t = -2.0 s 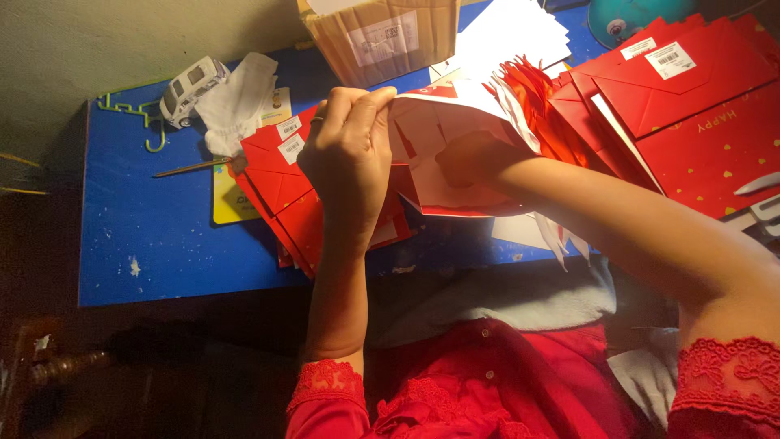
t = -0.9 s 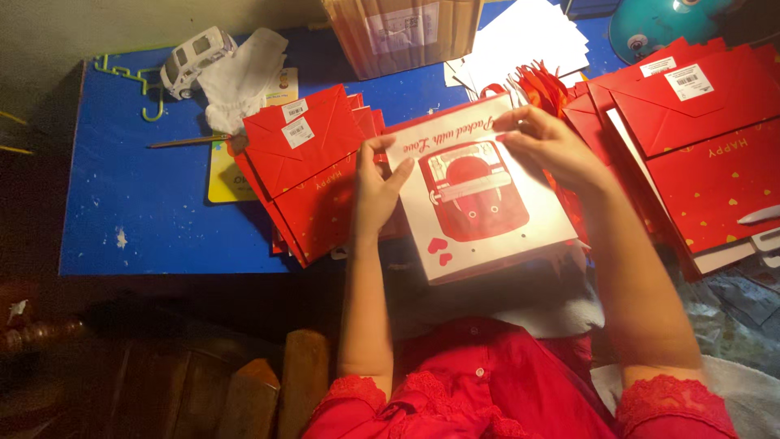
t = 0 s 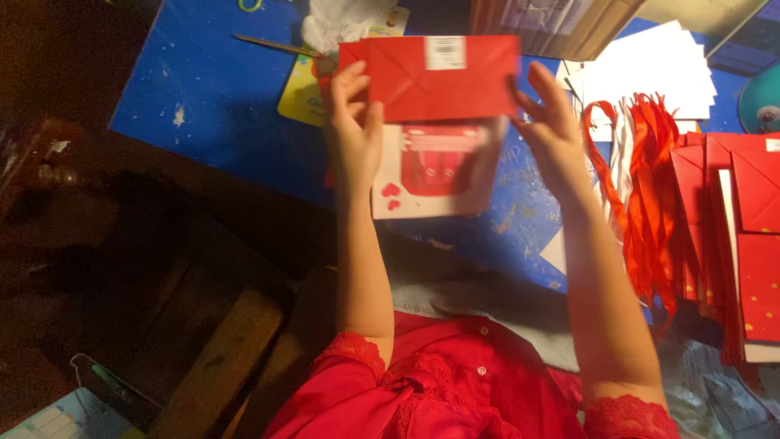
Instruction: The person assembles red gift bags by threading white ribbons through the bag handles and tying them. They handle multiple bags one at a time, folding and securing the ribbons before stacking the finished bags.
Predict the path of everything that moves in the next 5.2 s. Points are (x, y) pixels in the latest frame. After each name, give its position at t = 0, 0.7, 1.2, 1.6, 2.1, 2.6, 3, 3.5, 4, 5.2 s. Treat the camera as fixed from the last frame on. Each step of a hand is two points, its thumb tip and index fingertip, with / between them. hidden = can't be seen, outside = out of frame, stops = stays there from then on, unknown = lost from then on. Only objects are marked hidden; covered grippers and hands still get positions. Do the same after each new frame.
white and red "Packed with Love" gift bag: (436, 127) (398, 150) (392, 142) stops
red gift bag with gold hearts: (760, 238) (760, 238) (760, 238) outside outside (529, 138) (500, 146) (494, 148) (493, 148) (494, 137)
white ribbon handle: outside outside outside outside outside (607, 158) (566, 159) (552, 149) (551, 148) (561, 137)
left hand: (382, 102)/(364, 65) (459, 151)/(435, 108) (726, 338)/(767, 283) (756, 362)/(776, 304) (745, 270)/(736, 262) (600, 171)/(604, 154) (579, 144)/(579, 126) (556, 142)/(566, 123) (553, 134)/(572, 119) (553, 133)/(569, 109)
right hand: (521, 129)/(532, 68) (548, 211)/(558, 182) (768, 354)/outside (779, 379)/outside outside (602, 179)/(595, 165) (611, 131)/(597, 123) (607, 132)/(607, 120) (563, 151)/(572, 140) (617, 143)/(606, 134)

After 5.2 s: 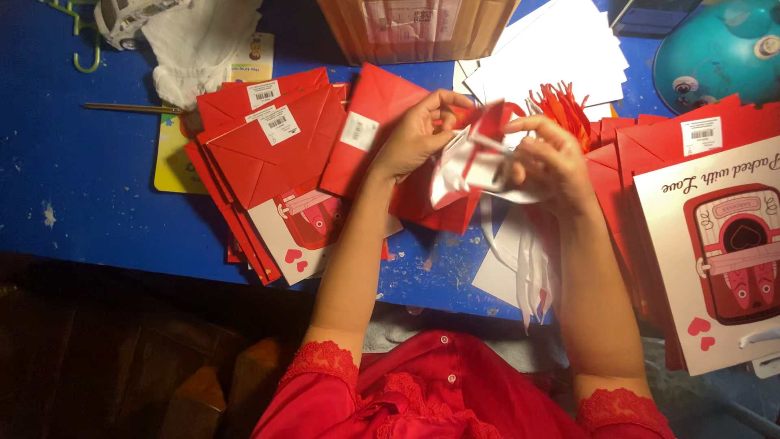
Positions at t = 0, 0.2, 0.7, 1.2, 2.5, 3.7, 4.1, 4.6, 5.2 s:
white ribbon handle: (469, 144) (455, 146) (459, 151) (466, 146) (465, 143) (459, 161) (460, 158) (459, 136) (447, 132)
left hand: (462, 140)/(472, 109) (462, 141)/(471, 113) (469, 135)/(462, 132) (474, 118)/(467, 115) (482, 123)/(474, 121) (489, 138)/(470, 121) (474, 129)/(463, 128) (486, 135)/(477, 129) (483, 131)/(479, 124)
right hand: (527, 141)/(515, 132) (527, 129)/(530, 111) (498, 141)/(497, 116) (503, 134)/(497, 111) (501, 136)/(504, 111) (488, 147)/(490, 140) stops

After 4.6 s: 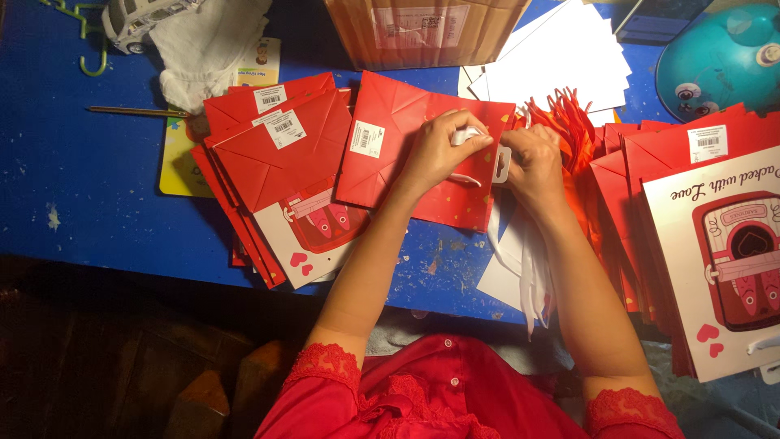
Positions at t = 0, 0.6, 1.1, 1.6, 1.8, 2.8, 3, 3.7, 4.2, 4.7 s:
red gift bag with gold hearts: (423, 150) (423, 151) (423, 151) (424, 150) (425, 149) (430, 149) (431, 149) (432, 148) (434, 138) (427, 137)
white ribbon handle: (463, 139) (451, 136) (451, 131) (454, 129) (453, 128) (449, 129) (449, 128) (438, 124) (482, 162) (472, 157)
left hand: (491, 139)/(481, 132) (487, 135)/(483, 127) (474, 116)/(470, 122) (486, 131)/(481, 129) (482, 131)/(477, 130) (482, 132)/(479, 129) (480, 130)/(476, 128) (467, 106)/(465, 104) (511, 179)/(482, 152) (492, 159)/(470, 151)
right hand: (498, 152)/(501, 144) (496, 150)/(498, 143) (497, 149)/(500, 144) (498, 144)/(498, 137) (497, 142)/(496, 136) (495, 139)/(496, 136) (493, 138)/(495, 138) (498, 135)/(500, 139) (489, 150)/(516, 101) (499, 143)/(495, 132)

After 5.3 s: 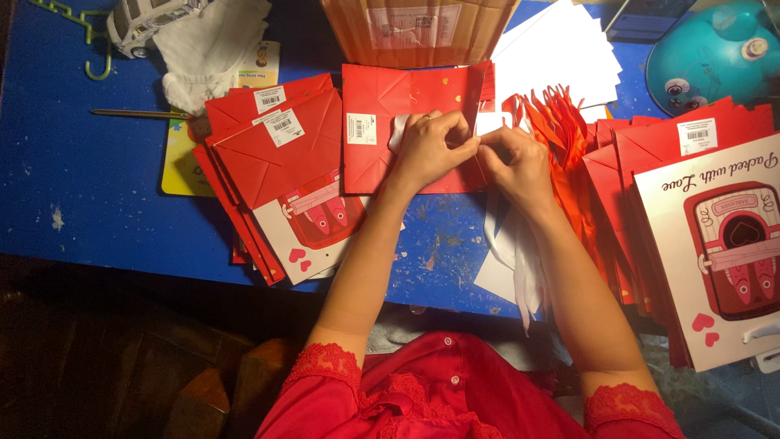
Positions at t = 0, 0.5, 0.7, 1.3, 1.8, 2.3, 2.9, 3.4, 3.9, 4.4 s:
white ribbon handle: (473, 144) (493, 137) (497, 132) (502, 131) (509, 123) (509, 124) (496, 131) (471, 169) (498, 131) (495, 139)
right hand: (483, 147)/(484, 139) (514, 123)/(514, 121) (512, 134)/(516, 118) (502, 134)/(506, 133) (481, 149)/(487, 143) (481, 152)/(484, 141) (501, 132)/(505, 125) (484, 148)/(488, 142) (503, 135)/(507, 122) (501, 135)/(508, 134)

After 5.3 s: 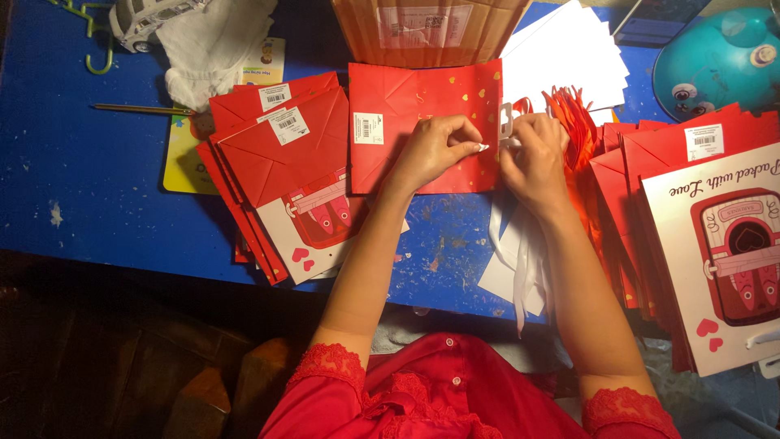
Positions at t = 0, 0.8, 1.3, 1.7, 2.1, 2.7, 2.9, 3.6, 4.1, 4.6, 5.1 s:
red gift bag with gold hearts: (425, 128) (427, 127) (425, 129) (426, 128) (426, 128) (428, 128) (427, 129) (424, 132) (425, 167) (424, 149) (412, 163)
white ribbon handle: (487, 148) (491, 146) (506, 143) (509, 144) (511, 144) (559, 148) (607, 161) (584, 172) stops
white ribbon handle: hidden hidden hidden hidden hidden hidden hidden hidden hidden (508, 162) (474, 179)
left hand: (478, 146)/(476, 142) (480, 145)/(476, 144) (485, 144)/(486, 139) (485, 148)/(481, 143) (486, 137)/(476, 136) (513, 161)/(490, 106) (508, 166)/(499, 103) (469, 139)/(470, 105) (425, 155)/(436, 107) (453, 167)/(453, 161) (486, 157)/(470, 149)
right hand: (505, 148)/(510, 138) (518, 138)/(515, 129) (505, 145)/(507, 135) (505, 144)/(510, 138) (518, 143)/(512, 137) (594, 130)/(591, 122) (655, 161)/(648, 139) (490, 153)/(480, 143) (458, 205)/(456, 192) (524, 147)/(518, 143) (497, 138)/(484, 147)

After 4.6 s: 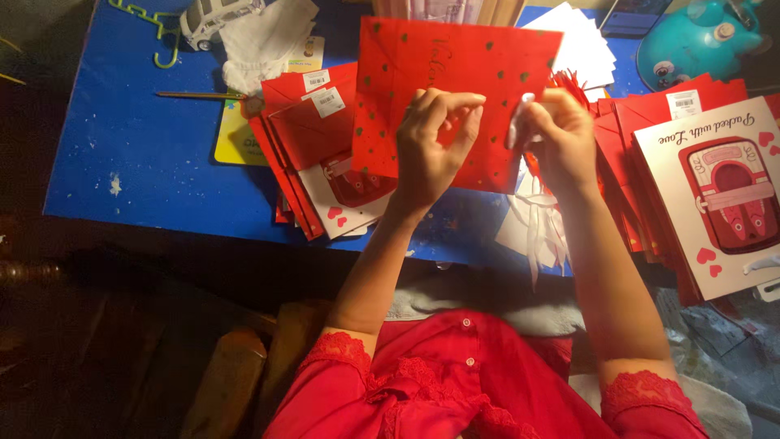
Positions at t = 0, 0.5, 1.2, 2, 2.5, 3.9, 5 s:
red gift bag with gold hearts: (448, 105) (431, 143) (426, 153) (440, 130) stops
white ribbon handle: (518, 122) (486, 155) (480, 162) (487, 144) (486, 147) (476, 121) (472, 120)
left hand: (476, 107)/(476, 98) (497, 135)/(482, 130) (484, 145)/(474, 144) (495, 123)/(487, 127) (497, 125)/(486, 128) (491, 114)/(484, 115) (496, 118)/(490, 116)
right hand: (531, 108)/(526, 105) (506, 114)/(494, 126) (494, 129)/(494, 132) (506, 115)/(505, 119) (508, 116)/(509, 122) (492, 127)/(496, 124) (503, 120)/(502, 122)

